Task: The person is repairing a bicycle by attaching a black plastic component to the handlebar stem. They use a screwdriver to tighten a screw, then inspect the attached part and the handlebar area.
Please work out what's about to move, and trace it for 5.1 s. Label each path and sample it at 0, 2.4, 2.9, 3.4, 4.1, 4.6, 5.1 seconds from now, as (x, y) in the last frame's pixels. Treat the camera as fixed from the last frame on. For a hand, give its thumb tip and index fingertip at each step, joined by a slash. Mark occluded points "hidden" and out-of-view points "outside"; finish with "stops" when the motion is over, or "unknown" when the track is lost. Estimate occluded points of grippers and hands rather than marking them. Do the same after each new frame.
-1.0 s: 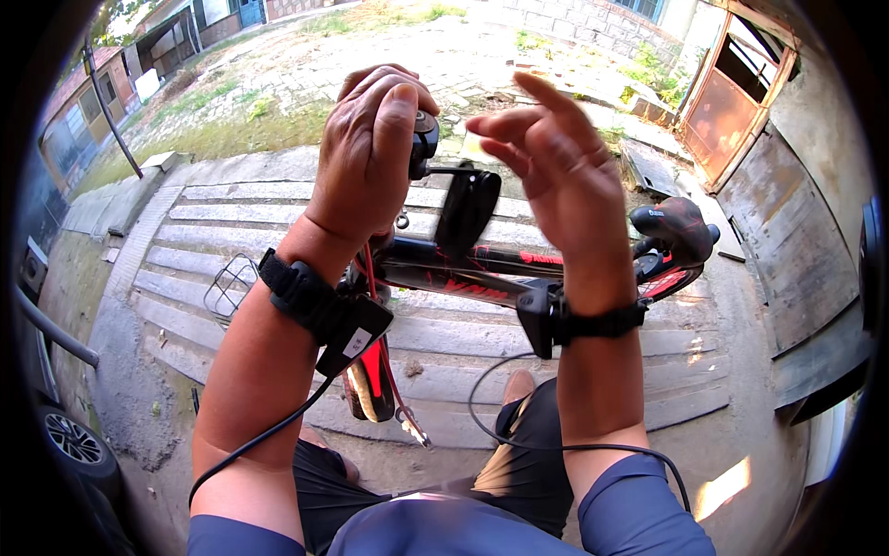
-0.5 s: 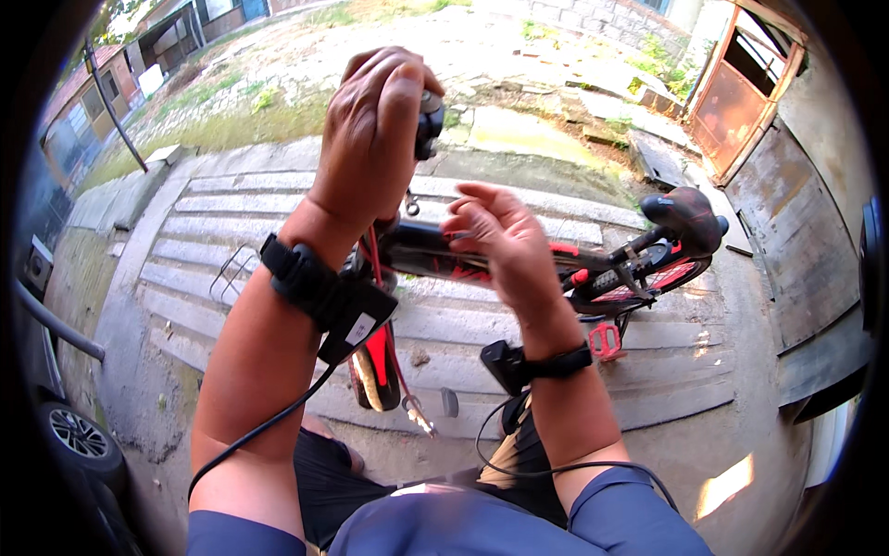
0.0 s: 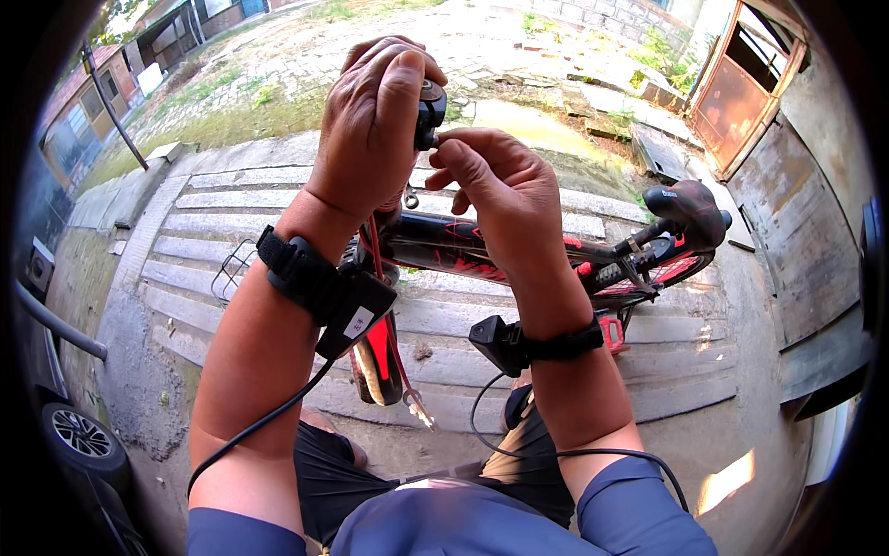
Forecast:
black folding hex key multi-tool: hidden (490, 339) (485, 351) (488, 327) (525, 348) (542, 345) (547, 325)
black and red bicycle: (451, 250) hidden hidden hidden (478, 263) (479, 263) (472, 261)
right hand: (443, 144)/(432, 142) (499, 350)/(492, 333) (487, 354)/(483, 340) (499, 316)/(489, 309) (549, 340)/(524, 302) (559, 319)/(532, 315) (564, 304)/(557, 280)

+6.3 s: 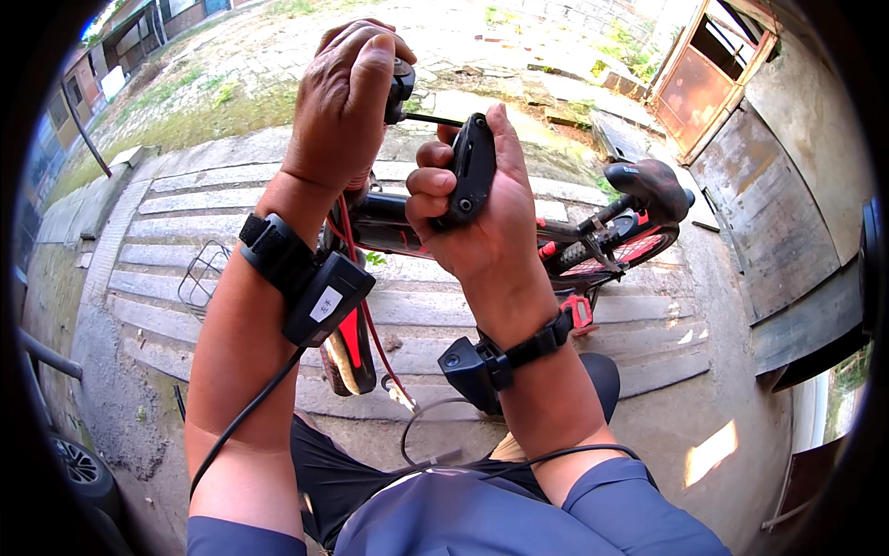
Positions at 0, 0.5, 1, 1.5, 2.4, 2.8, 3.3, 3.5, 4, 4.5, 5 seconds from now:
black folding hex key multi-tool: (469, 170) (475, 160) (464, 164) (445, 113) (471, 117) (480, 121) (476, 122) (474, 124) (467, 126) (467, 126) (471, 115)
black and red bicycle: (419, 231) (424, 232) (425, 236) (426, 228) (433, 227) (432, 227) (432, 225) stops
right hand: (507, 109)/(454, 130) (488, 91)/(432, 129) (440, 163)/(412, 146) (417, 142)/(435, 82) (455, 140)/(462, 85) (463, 173)/(443, 105) (463, 173)/(429, 110) (464, 174)/(427, 115) (462, 156)/(450, 127) (462, 166)/(448, 133) (452, 139)/(461, 93)

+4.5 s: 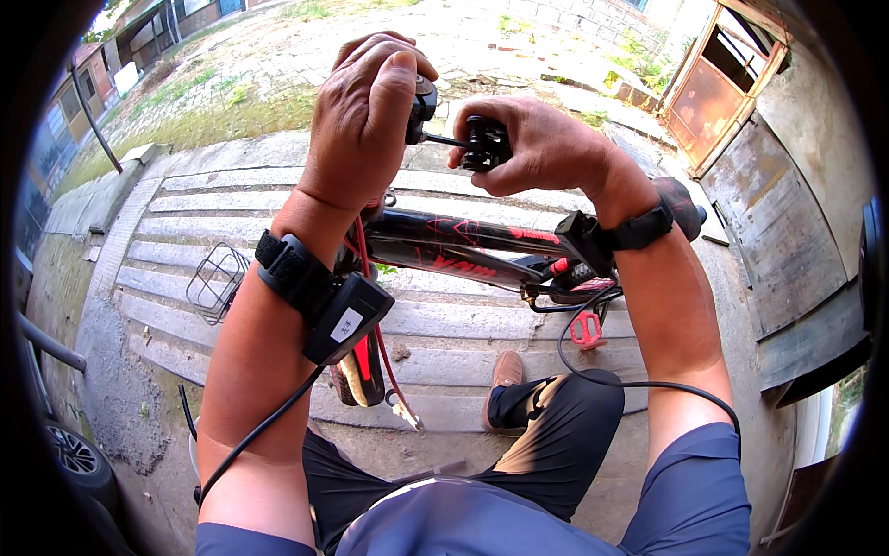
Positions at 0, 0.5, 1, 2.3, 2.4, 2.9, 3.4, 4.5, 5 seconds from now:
black folding hex key multi-tool: (485, 143) (489, 133) (490, 139) (479, 139) (484, 138) (507, 149) (499, 151) (515, 130) (498, 181)
black and red bicycle: (450, 246) (456, 246) (455, 247) (500, 267) stops
left hand: (402, 57)/(423, 77) (401, 58)/(422, 76) (401, 59)/(422, 78) (508, 174)/(468, 164) (505, 157)/(479, 152) (482, 156)/(477, 147) (482, 156)/(477, 155) (476, 138)/(476, 136) (495, 181)/(489, 163)
right hand: (479, 185)/(465, 150) (469, 156)/(480, 109) (464, 169)/(489, 118) (488, 150)/(488, 116) (490, 149)/(485, 115) (540, 140)/(514, 145) (537, 141)/(507, 147) (546, 130)/(511, 117) (536, 202)/(504, 147)

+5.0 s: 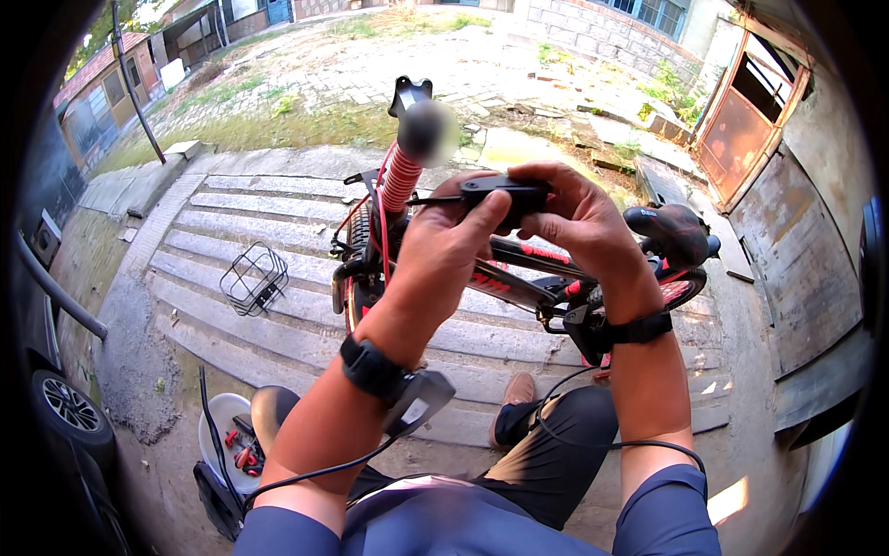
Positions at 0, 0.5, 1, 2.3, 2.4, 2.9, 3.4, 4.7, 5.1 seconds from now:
black folding hex key multi-tool: (504, 197) (346, 391) (347, 413) (360, 418) (361, 418) (363, 422) stops
left hand: (499, 196)/(500, 183) (333, 397)/(344, 365) (340, 411)/(346, 397) (358, 420)/(360, 404) (358, 421)/(360, 405) (362, 423)/(363, 407) (364, 424)/(366, 409) stops
right hand: (534, 215)/(512, 169) (455, 131)/(443, 168) (460, 136)/(452, 165) (465, 143)/(458, 163) (463, 143)/(457, 164) (466, 138)/(462, 168) (464, 143)/(459, 166) (469, 132)/(463, 161) (470, 132)/(464, 161)

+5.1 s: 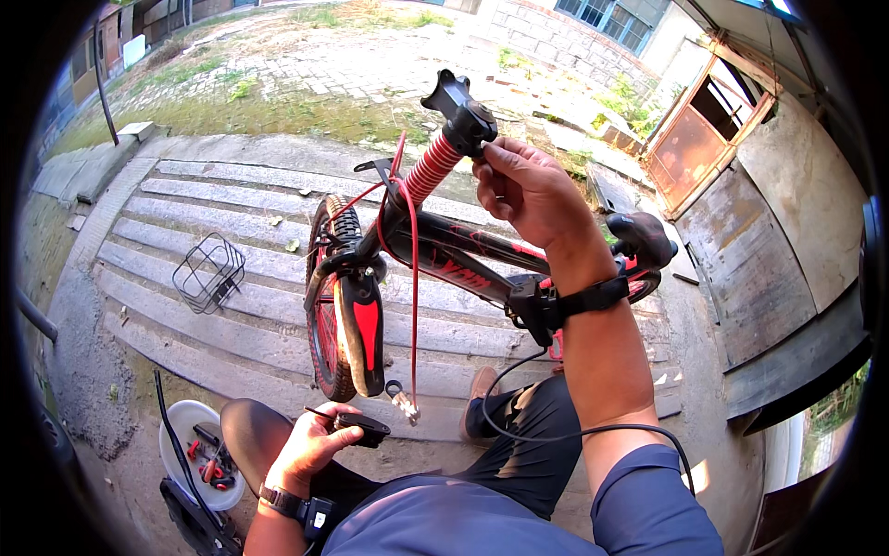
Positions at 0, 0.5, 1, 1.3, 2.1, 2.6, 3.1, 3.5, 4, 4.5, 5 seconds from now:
black folding hex key multi-tool: (361, 428) (362, 430) (364, 430) (365, 431) (365, 431) (322, 426) (322, 478) (276, 490) (227, 496) (228, 485) (321, 448)
small stem bolt: (483, 145) (484, 145) (486, 144) (486, 145) (499, 157) (446, 291) (304, 431) (268, 456) hidden hidden hidden
left hand: (362, 433)/(359, 415) (364, 435)/(360, 417) (368, 435)/(364, 418) (368, 437)/(365, 419) (368, 437)/(364, 420) (301, 418)/(322, 405) (312, 455)/(313, 436) (261, 460)/(263, 449) (198, 474)/(201, 476) (187, 460)/(195, 459) (273, 409)/(299, 413)
right hand: (496, 134)/(485, 161) (494, 139)/(481, 164) (495, 137)/(479, 167) (493, 143)/(479, 166) (514, 154)/(504, 156) (456, 295)/(450, 283) (319, 435)/(311, 424) (282, 461)/(267, 452) (302, 453)/(289, 436) (314, 458)/(306, 442) (342, 464)/(352, 446)

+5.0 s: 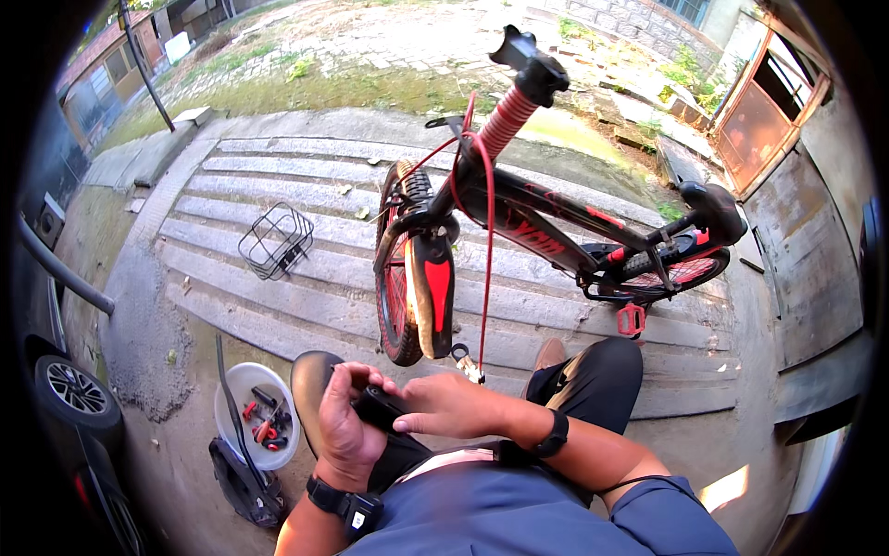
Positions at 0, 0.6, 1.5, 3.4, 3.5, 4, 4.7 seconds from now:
black folding hex key multi-tool: (379, 409) (389, 400) (351, 396) (358, 396) (358, 396) (354, 388) (349, 388)
black and red bicycle: (535, 227) (535, 227) (515, 213) (508, 219) (512, 217) (511, 214) (497, 214)
left hand: (335, 366)/(361, 371) (365, 382)/(380, 373) (332, 381)/(349, 370) (329, 373)/(350, 370) (329, 374)/(350, 370) (348, 392)/(346, 358) (351, 399)/(342, 359)
right hand: (399, 426)/(412, 408) (432, 399)/(435, 390) (508, 75)/(516, 57) (504, 75)/(510, 70) (504, 76)/(507, 67) (508, 88)/(504, 63) (497, 83)/(501, 70)

